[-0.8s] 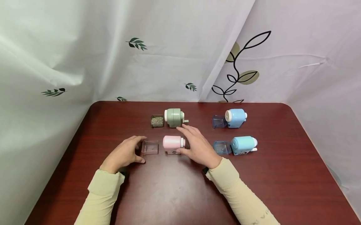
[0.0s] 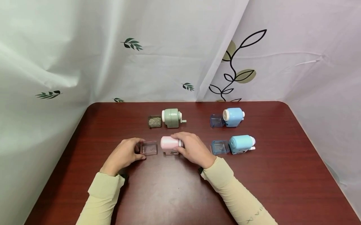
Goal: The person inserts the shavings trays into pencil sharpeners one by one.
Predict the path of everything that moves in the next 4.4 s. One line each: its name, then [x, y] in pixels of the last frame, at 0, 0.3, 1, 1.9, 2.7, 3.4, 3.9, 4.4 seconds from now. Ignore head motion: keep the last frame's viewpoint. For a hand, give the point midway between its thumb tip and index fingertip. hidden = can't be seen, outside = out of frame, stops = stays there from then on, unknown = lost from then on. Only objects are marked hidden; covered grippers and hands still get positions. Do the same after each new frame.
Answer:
clear pinkish shavings tray: [149, 148] [150, 148] [154, 148] [158, 148] [161, 149] [162, 150] stops
left hand: [141, 151] [142, 151] [147, 150] [152, 151] [155, 150] [158, 149] stops

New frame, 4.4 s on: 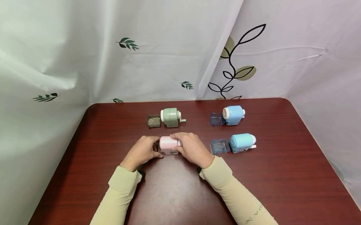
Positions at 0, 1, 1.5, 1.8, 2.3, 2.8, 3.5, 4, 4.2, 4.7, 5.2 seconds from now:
left hand: [160, 151] [161, 152] [163, 151] [163, 151] [164, 151] [163, 144] [191, 140] [208, 145] [210, 147] [213, 147] [214, 148]
right hand: [168, 143] [168, 144] [168, 143] [168, 143] [168, 143] [177, 136] [216, 131] [237, 131] [238, 134] [242, 141] [243, 142]

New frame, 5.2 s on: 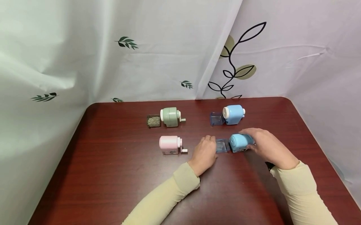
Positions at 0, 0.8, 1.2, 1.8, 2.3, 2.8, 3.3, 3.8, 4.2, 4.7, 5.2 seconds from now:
clear light blue shavings tray: [221, 146] [223, 146] [224, 146] [225, 146] [226, 146] [227, 145] [228, 145] stops
left hand: [214, 148] [216, 147] [218, 147] [220, 147] [221, 147] [223, 147] [225, 147] [226, 147] stops

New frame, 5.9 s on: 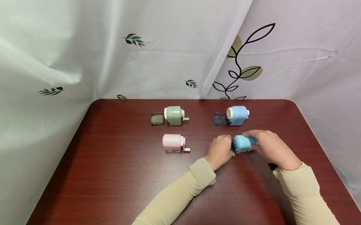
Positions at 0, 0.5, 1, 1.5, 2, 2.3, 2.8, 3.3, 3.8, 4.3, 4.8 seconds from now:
left hand: [232, 150] [233, 150] [234, 149] [235, 149] [236, 148] [236, 148] [236, 148] [236, 149] [235, 142] [181, 107] [156, 108]
right hand: [248, 144] [247, 144] [247, 144] [247, 143] [247, 143] [247, 144] [247, 144] [248, 144] [245, 143] [218, 127] [193, 115]

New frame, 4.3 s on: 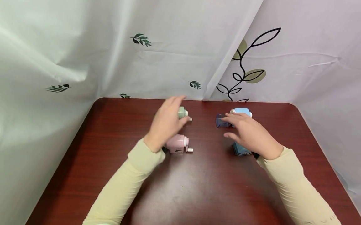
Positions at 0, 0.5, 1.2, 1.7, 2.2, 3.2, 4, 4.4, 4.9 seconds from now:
clear greenish tray filled with shavings: [161, 119] [161, 119] [161, 119] [160, 119] [161, 119] [164, 119] [166, 120] stops
left hand: [186, 107] [160, 108] [153, 116] [154, 118] [153, 119] [157, 120] [161, 119] [163, 119] [165, 119]
right hand: [222, 128] [197, 116] [176, 108] [173, 111] stops

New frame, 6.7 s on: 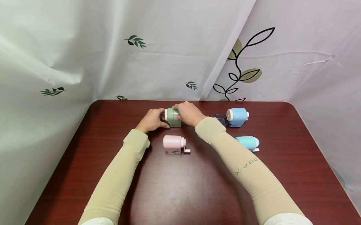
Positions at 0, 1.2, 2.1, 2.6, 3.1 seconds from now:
left hand: [165, 121] [167, 121] [167, 118] [169, 110] [192, 100]

